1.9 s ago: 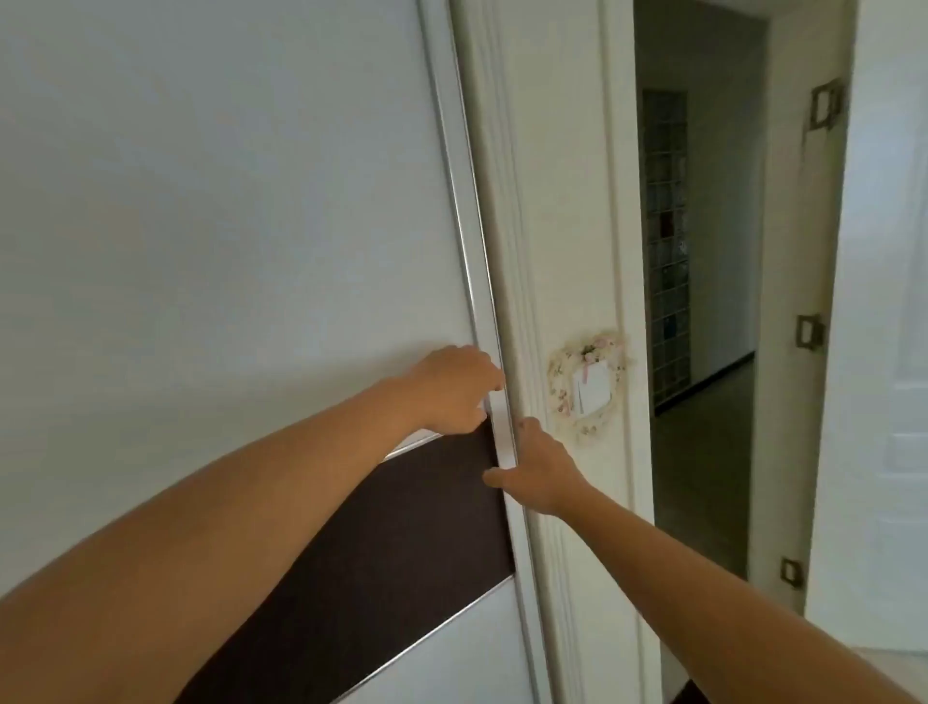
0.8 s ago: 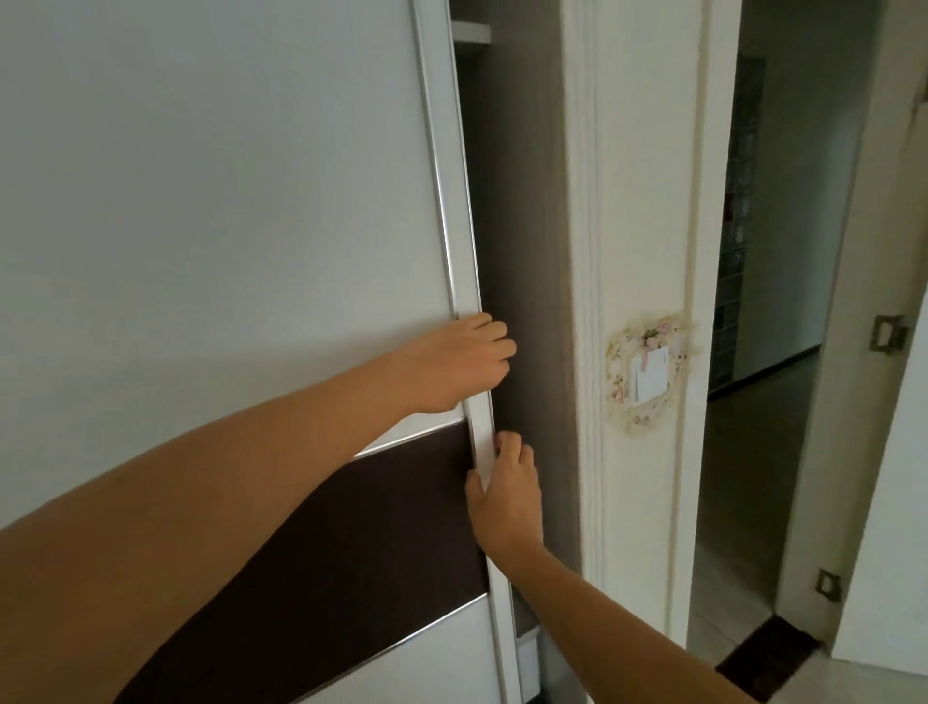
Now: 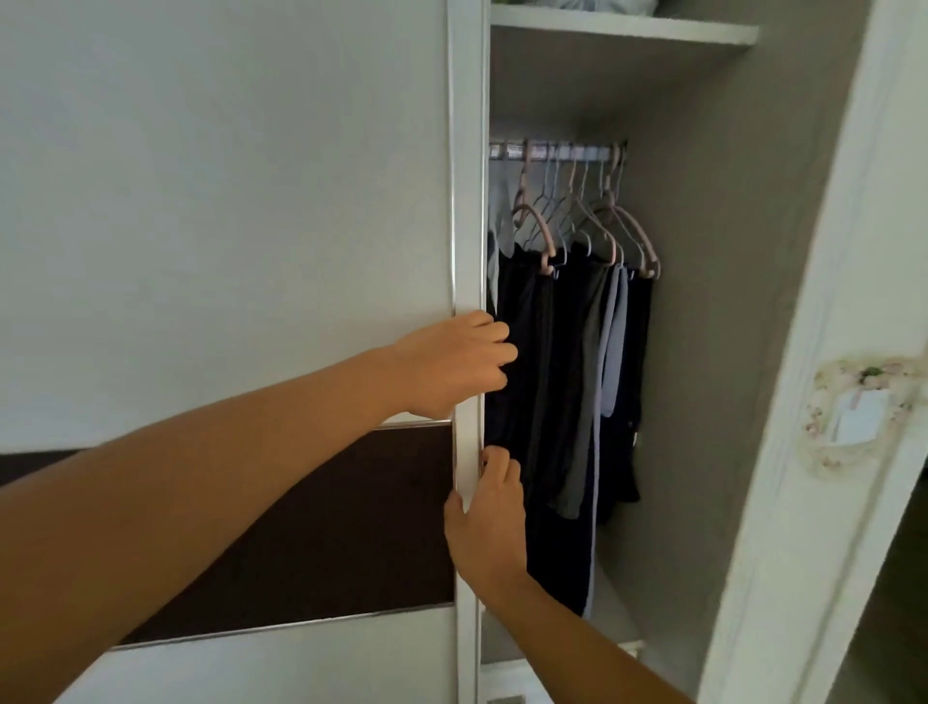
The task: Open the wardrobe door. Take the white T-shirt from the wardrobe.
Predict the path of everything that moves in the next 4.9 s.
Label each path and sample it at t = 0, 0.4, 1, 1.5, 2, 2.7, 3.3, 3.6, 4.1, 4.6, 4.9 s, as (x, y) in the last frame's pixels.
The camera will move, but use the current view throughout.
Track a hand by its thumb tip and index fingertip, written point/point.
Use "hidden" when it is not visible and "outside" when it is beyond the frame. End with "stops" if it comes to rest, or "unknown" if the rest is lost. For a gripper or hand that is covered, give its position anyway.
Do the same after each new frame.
white sliding wardrobe door with brown stripe: (239, 341) (83, 355) outside outside outside (1, 260) stops
white Coke-print T-shirt on wire hanger: hidden hidden (371, 416) (371, 416) (371, 416) (371, 416) (371, 416) (371, 416) (375, 392) (377, 388) (386, 371)
left hand: (458, 380)/(475, 386) (344, 383)/(356, 391) (197, 388)/(220, 401) (155, 395)/(182, 405) (198, 404)/(181, 411) (324, 359)/(309, 354) (360, 274)/(346, 267) (359, 275)/(351, 271) (358, 274)/(348, 283) stops
right hand: (452, 487)/(476, 450) (341, 513)/(364, 460) (220, 536)/(252, 460) (159, 558)/(198, 468) (186, 543)/(207, 474) (373, 402)/(382, 370) (400, 293)/(404, 281) (380, 259)/(386, 259) (368, 238)/(371, 235) (368, 227)/(372, 219) (392, 202)/(390, 202)

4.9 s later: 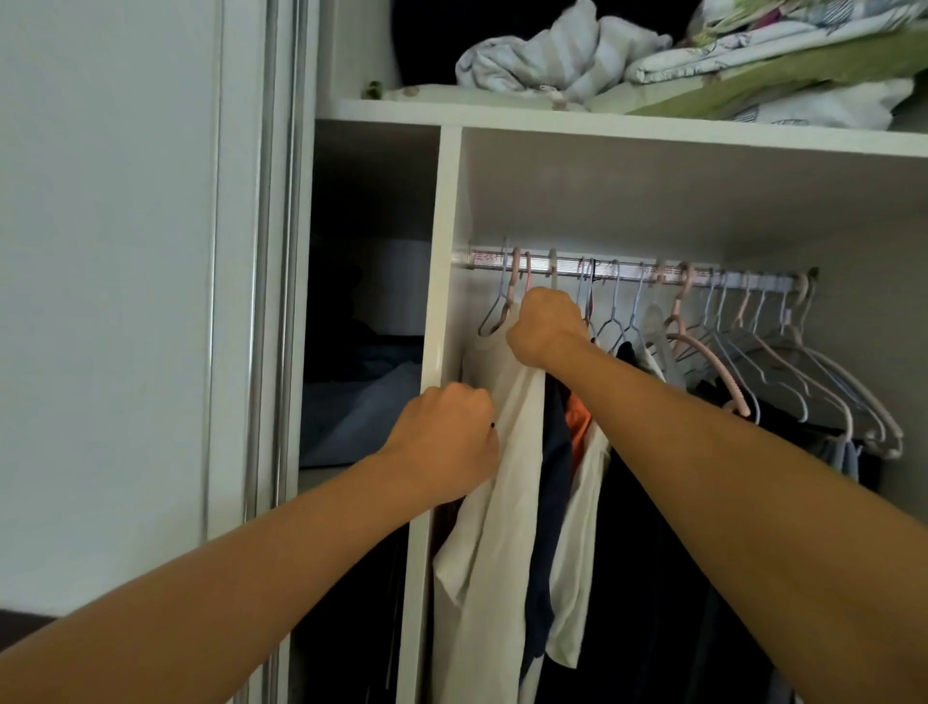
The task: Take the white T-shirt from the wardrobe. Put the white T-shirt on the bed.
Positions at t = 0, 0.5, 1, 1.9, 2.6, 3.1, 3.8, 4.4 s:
white Coke-print T-shirt on wire hanger: (490, 530) (519, 512) (527, 543) (652, 658) outside hidden hidden hidden
left hand: (489, 415)/(470, 433) (491, 404)/(478, 413) (475, 395)/(477, 404) (553, 397)/(558, 361) (812, 493)/(786, 551) unknown
right hand: (531, 328)/(527, 328) (550, 302)/(549, 304) (592, 334)/(596, 343) (900, 444)/(883, 444) outside unknown

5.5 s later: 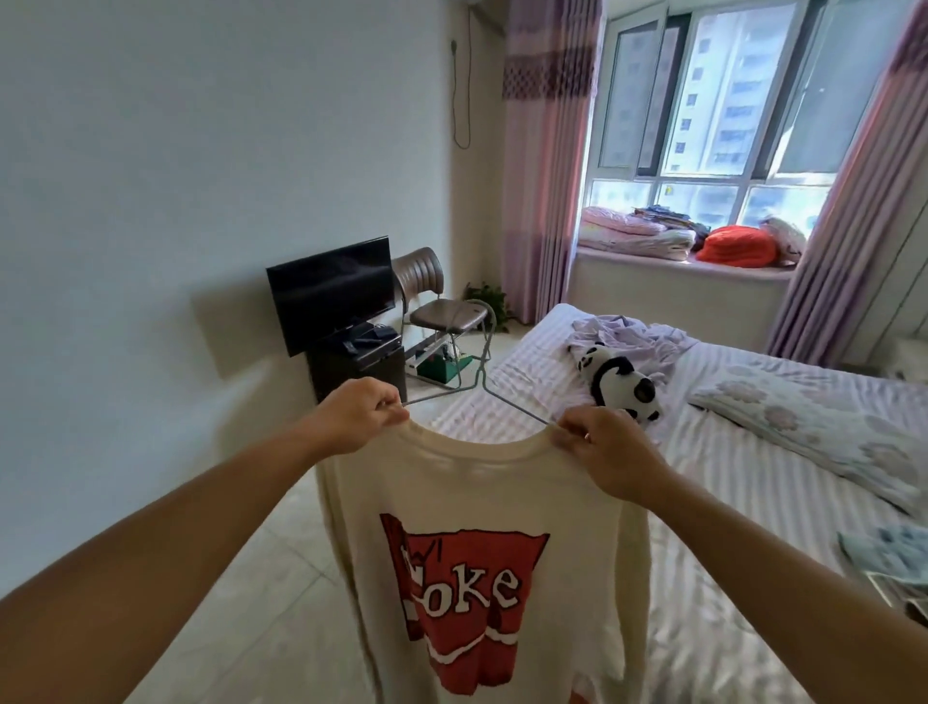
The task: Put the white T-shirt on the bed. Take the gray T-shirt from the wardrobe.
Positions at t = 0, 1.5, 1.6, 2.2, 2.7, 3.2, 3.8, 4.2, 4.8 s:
white Coke-print T-shirt on wire hanger: (471, 581) (512, 476) (513, 484) (515, 524) (512, 534) (510, 530) (497, 521) stops
left hand: (407, 410)/(394, 428) (489, 394)/(495, 395) (492, 401)/(499, 402) (511, 447)/(505, 436) (516, 458)/(508, 439) (518, 443)/(511, 439) (482, 433)/(475, 424) (427, 426)/(417, 414) (328, 491)/(294, 493)
right hand: (551, 430)/(566, 450) (565, 405)/(565, 410) (566, 414)/(566, 419) (566, 449)/(566, 454) (551, 467)/(562, 458) (548, 461)/(557, 455) (503, 440)/(507, 435) (461, 423)/(466, 412) (379, 458)/(366, 444)

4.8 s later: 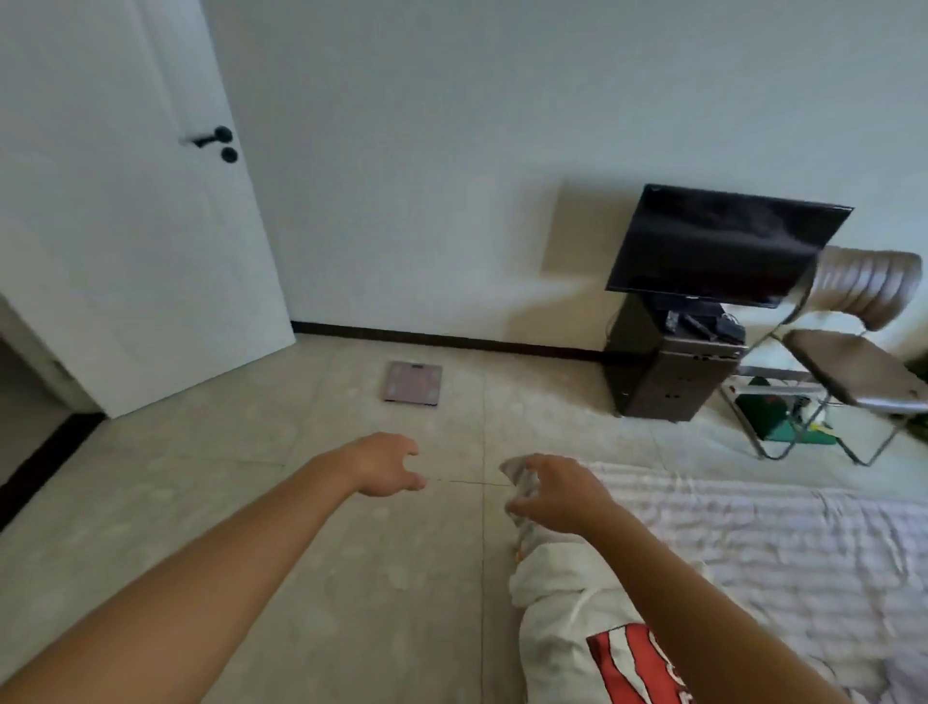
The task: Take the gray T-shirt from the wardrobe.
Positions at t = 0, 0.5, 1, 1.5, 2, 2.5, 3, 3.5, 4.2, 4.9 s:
left hand: (427, 476)/(416, 441) (75, 617)/(65, 572) outside unknown
right hand: (503, 501)/(518, 464) (209, 565)/(234, 502) outside unknown

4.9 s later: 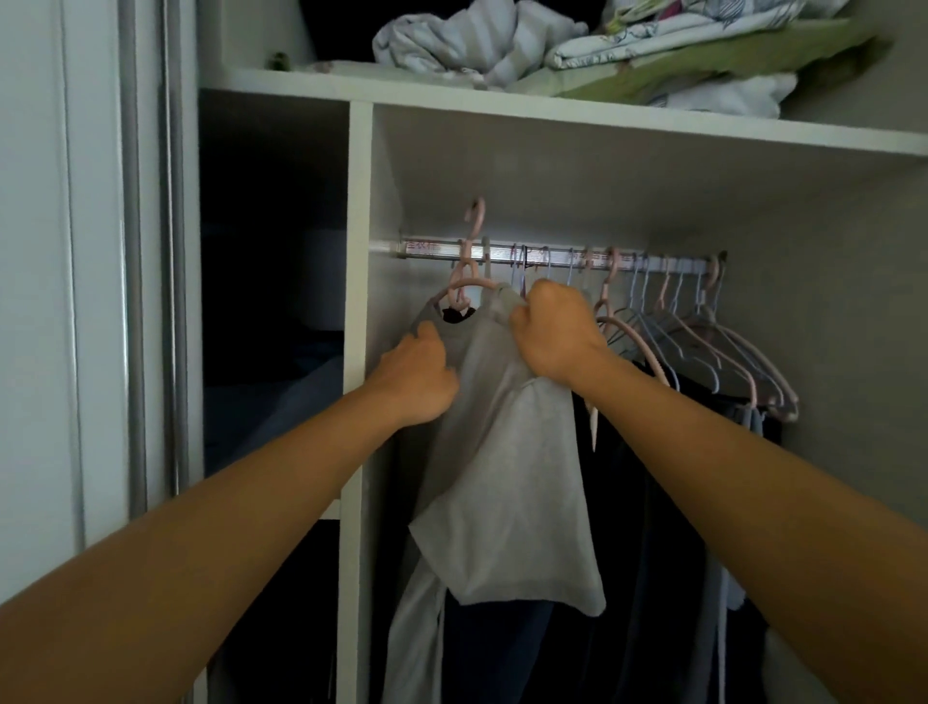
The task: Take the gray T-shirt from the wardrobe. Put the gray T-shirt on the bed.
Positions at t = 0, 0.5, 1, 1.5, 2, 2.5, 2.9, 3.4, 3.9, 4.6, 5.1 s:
gray T-shirt on pink hanger: (493, 486) (547, 531) (639, 626) outside hidden hidden hidden hidden hidden hidden hidden
left hand: (452, 364)/(439, 347) (491, 364)/(467, 310) (533, 350)/(520, 340) (758, 420)/(766, 463) unknown
right hand: (524, 304)/(535, 324) (666, 352)/(663, 353) (925, 407)/outside outside unknown

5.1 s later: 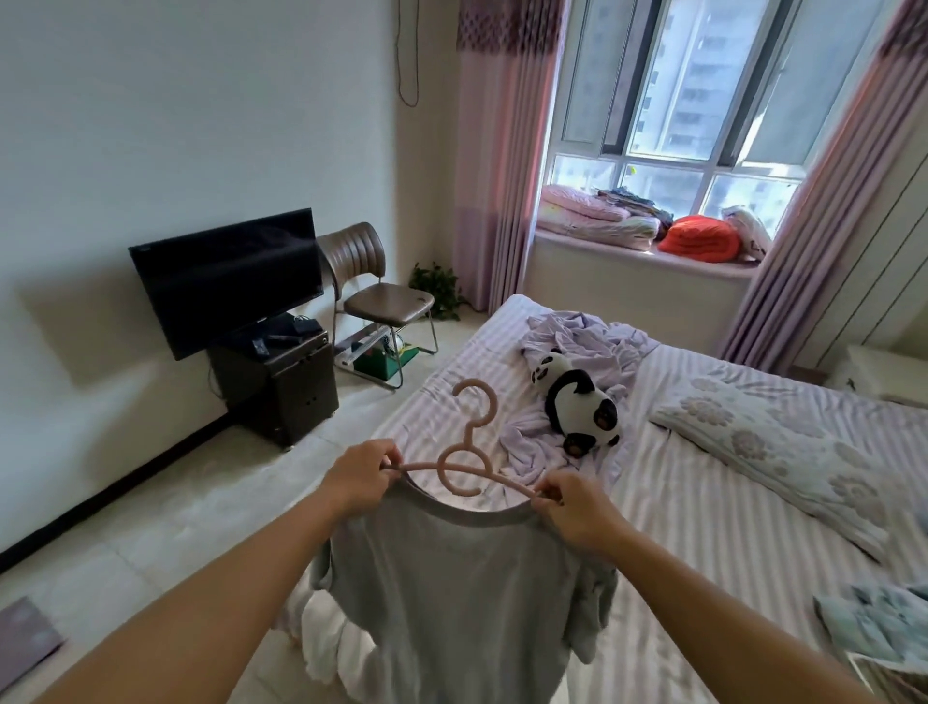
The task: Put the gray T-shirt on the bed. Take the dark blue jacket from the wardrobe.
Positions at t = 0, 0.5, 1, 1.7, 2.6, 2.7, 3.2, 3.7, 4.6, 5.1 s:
gray T-shirt on pink hanger: (464, 602) (473, 547) (470, 550) (462, 571) (463, 543) (465, 534) (452, 552) (452, 552) hidden hidden
left hand: (398, 471)/(403, 470) (428, 452)/(430, 450) (433, 466)/(444, 462) (447, 486)/(449, 487) (442, 466)/(442, 456) (436, 461)/(435, 450) (375, 448)/(368, 425) (259, 503)/(227, 463) unknown
right hand: (531, 499)/(532, 501) (526, 473)/(525, 479) (521, 485)/(520, 492) (513, 507)/(511, 510) (488, 466)/(491, 466) (481, 459)/(483, 459) (424, 433)/(428, 407) (338, 476)/(330, 429) unknown

